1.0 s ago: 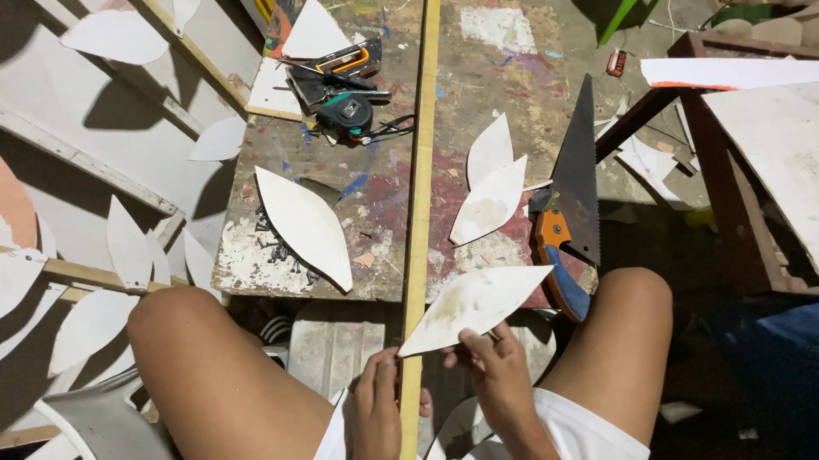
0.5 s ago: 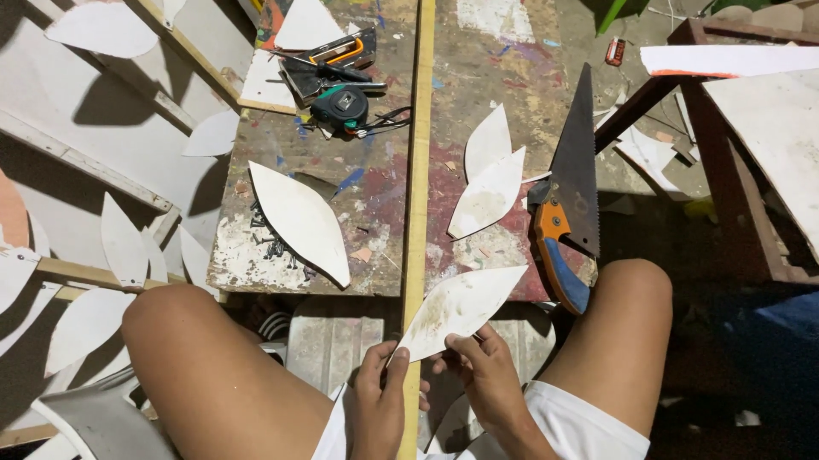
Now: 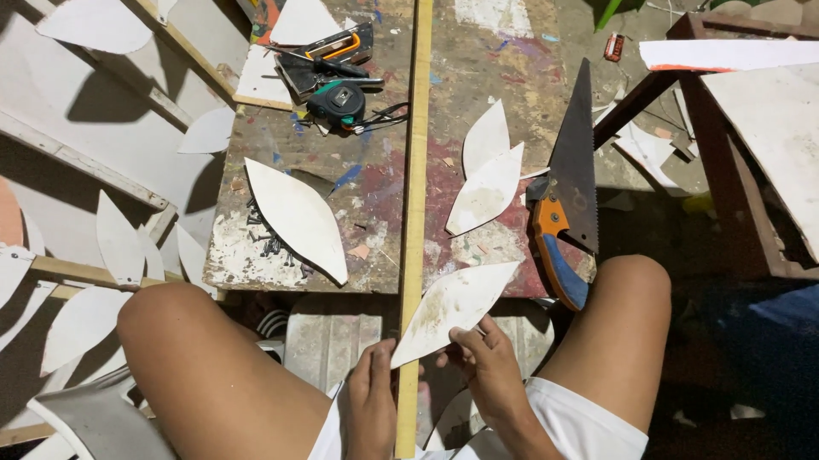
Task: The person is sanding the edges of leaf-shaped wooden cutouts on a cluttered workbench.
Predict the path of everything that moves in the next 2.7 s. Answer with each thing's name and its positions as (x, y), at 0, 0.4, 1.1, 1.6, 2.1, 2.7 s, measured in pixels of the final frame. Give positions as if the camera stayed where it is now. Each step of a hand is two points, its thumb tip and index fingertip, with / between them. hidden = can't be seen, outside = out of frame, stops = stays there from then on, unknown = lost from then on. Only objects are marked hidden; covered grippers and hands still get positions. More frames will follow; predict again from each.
stained white leaf-shaped wooden cutout: (456, 310) (461, 305) (453, 321) (453, 323) (452, 322) (441, 302)
left hand: (380, 346)/(402, 345) (397, 356)/(403, 355) (408, 352)/(390, 369) (408, 350)/(401, 353) (408, 349)/(393, 357) (402, 351)/(391, 359)
right hand: (451, 327)/(448, 313) (455, 327)/(460, 324) (445, 342)/(455, 345) (443, 345)/(446, 349) (444, 343)/(448, 346) (450, 301)/(481, 313)

